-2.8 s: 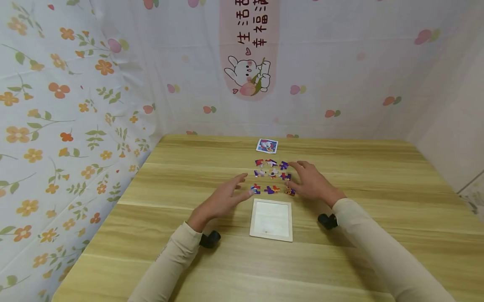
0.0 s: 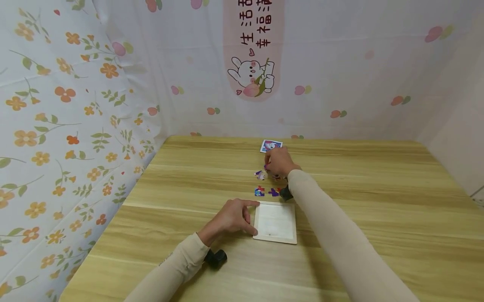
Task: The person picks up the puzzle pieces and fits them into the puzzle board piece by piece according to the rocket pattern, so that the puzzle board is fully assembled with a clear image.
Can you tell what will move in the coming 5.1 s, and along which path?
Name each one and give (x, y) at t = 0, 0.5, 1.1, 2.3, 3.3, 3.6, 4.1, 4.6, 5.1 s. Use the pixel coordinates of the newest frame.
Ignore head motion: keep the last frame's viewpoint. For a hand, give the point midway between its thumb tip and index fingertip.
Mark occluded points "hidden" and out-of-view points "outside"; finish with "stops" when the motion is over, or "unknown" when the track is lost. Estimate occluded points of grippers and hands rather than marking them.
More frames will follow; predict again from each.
red corner puzzle piece: (266, 166) (269, 167) (272, 174) (266, 207) stops
right hand: (269, 166) (271, 165) (278, 169) (271, 202) (269, 204) (267, 202) (267, 202) (273, 179) (278, 166)

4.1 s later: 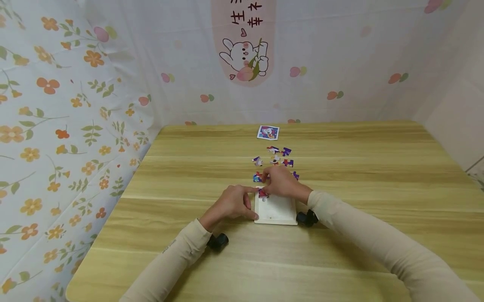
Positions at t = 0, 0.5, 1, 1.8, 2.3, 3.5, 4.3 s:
white and purple edge puzzle piece: (273, 150) (273, 150) (273, 150) (270, 150) (272, 149) (279, 170) (275, 192)
right hand: (266, 188) (271, 165) (276, 152) (277, 149) (277, 146) (287, 166) (281, 186)

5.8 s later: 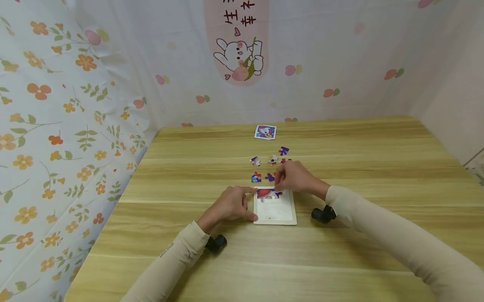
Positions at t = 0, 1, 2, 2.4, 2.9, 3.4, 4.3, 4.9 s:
purple corner puzzle piece: (284, 151) (284, 151) (283, 151) (282, 150) (283, 150) (286, 162) (286, 188) (284, 192)
right hand: (278, 189) (283, 178) (287, 153) (288, 151) (290, 147) (293, 157) (291, 183) (289, 187)

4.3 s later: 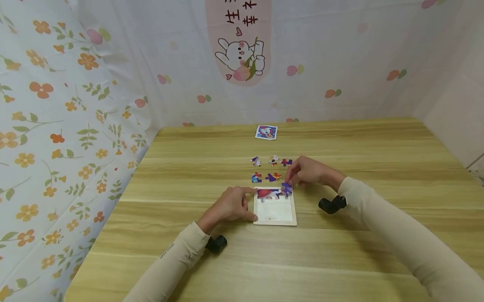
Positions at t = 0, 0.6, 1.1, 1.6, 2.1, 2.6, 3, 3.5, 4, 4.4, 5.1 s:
lilac and white edge puzzle piece: (256, 161) (256, 161) (256, 161) (256, 161) (256, 161) (256, 161) (256, 161) (256, 160) (260, 161) (265, 168) (270, 187)
right hand: (291, 184) (290, 188) (288, 189) (286, 192) (286, 191) (274, 172) (261, 159) (262, 160) (265, 159) (267, 163) (272, 183)

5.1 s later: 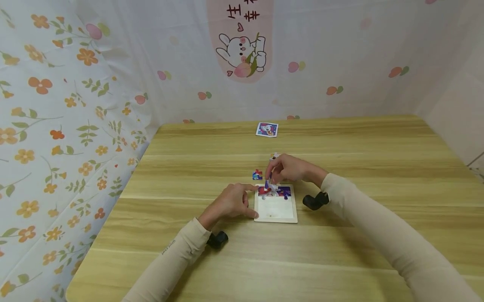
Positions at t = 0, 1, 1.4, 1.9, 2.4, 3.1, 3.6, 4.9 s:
lilac and white edge puzzle piece: (271, 185) (264, 199) stops
right hand: (273, 181) (265, 196) (263, 196) (263, 198) (269, 196) (267, 205) stops

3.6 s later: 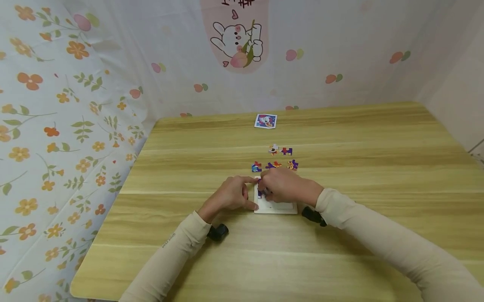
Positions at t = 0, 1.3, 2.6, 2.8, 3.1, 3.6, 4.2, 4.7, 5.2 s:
right hand: (266, 197) (267, 198) (268, 190) (268, 191) (268, 195) (268, 197) (267, 196) (270, 197) (278, 170)

